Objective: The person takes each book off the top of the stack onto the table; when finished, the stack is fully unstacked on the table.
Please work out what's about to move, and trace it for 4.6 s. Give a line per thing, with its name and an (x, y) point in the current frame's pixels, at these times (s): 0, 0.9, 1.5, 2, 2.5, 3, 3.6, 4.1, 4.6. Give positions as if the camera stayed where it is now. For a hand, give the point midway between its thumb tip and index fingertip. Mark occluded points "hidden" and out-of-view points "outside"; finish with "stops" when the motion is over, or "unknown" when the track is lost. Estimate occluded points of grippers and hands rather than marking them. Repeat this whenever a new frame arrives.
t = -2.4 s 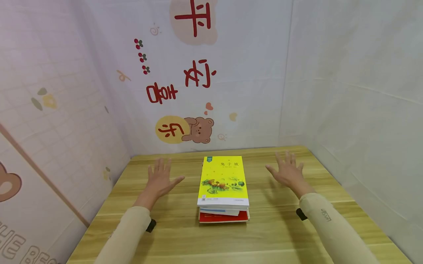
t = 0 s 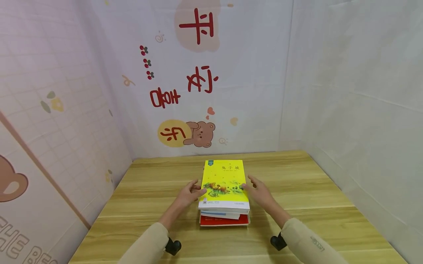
yellow book: (224, 183) (224, 184) (221, 183) (216, 184) (216, 185) (217, 184) (197, 174) (160, 165) (156, 169)
left hand: (201, 185) (205, 191) (202, 190) (197, 191) (196, 197) (195, 196) (175, 188) (138, 178) unknown
right hand: (247, 181) (244, 185) (241, 185) (244, 187) (242, 192) stops

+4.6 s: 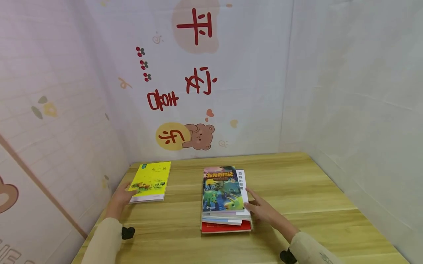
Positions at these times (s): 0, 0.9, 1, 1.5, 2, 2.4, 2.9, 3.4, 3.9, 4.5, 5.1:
yellow book: (155, 174) (147, 182) stops
dark green comic book: (222, 189) (222, 189) (222, 189) (222, 189) (224, 189) (223, 189) (222, 190) (214, 190) (203, 185) (186, 173) (187, 175)

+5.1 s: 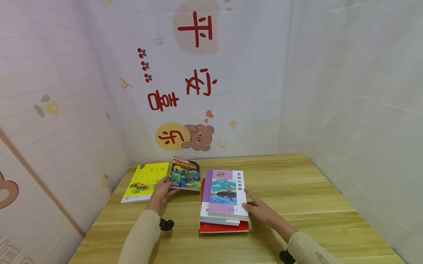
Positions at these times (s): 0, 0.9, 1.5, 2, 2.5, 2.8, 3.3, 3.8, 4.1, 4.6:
lilac book with whale cover: (227, 191) (227, 191) (227, 191) (227, 191) (219, 192) (219, 192) (217, 193) (203, 193) (181, 194) (150, 211)
left hand: (170, 181) (172, 175) (186, 179) (201, 195) (205, 200) (205, 202) (200, 204) (183, 201) (159, 205) (124, 225)

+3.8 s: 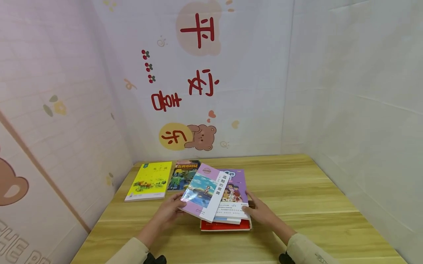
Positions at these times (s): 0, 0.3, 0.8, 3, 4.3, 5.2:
lilac book with whale cover: (204, 191) (183, 192) (153, 208) (136, 224) (131, 221) (131, 221)
purple book with cartoon children: (233, 192) (233, 192) (233, 192) (233, 192) (233, 192) (220, 191)
left hand: (185, 199) (161, 203) (127, 222) (130, 214) (199, 195) (203, 201)

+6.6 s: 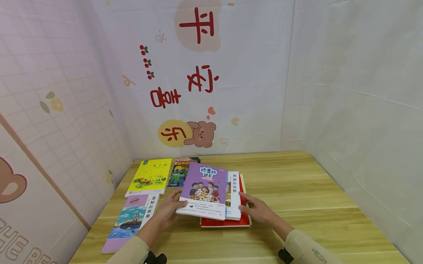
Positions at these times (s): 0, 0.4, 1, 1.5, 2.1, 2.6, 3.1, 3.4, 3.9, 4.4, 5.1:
purple book with cartoon children: (204, 189) (190, 186) (168, 198) (172, 213) (176, 215) stops
light blue and white book: (232, 194) (232, 194) (232, 194) (232, 194) (232, 194) (232, 194) (232, 194) (232, 194) (232, 194) (219, 195) (222, 194)
left hand: (184, 196) (170, 195) (147, 208) (150, 223) (157, 226) (157, 224) (162, 217) (163, 210) (177, 200) (195, 198) (204, 202)

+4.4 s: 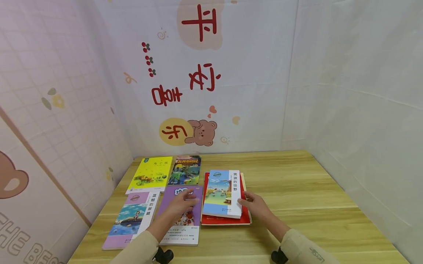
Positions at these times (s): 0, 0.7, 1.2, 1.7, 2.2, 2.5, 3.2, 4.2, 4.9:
light blue and white book: (222, 193) (223, 192) (228, 190) (233, 187) (251, 169) (259, 163) stops
left hand: (196, 196) (205, 201) (209, 200) (208, 202) stops
right hand: (241, 198) (241, 200) (244, 199) (250, 190) (266, 174) (273, 168) (272, 168) (272, 166) (250, 180)

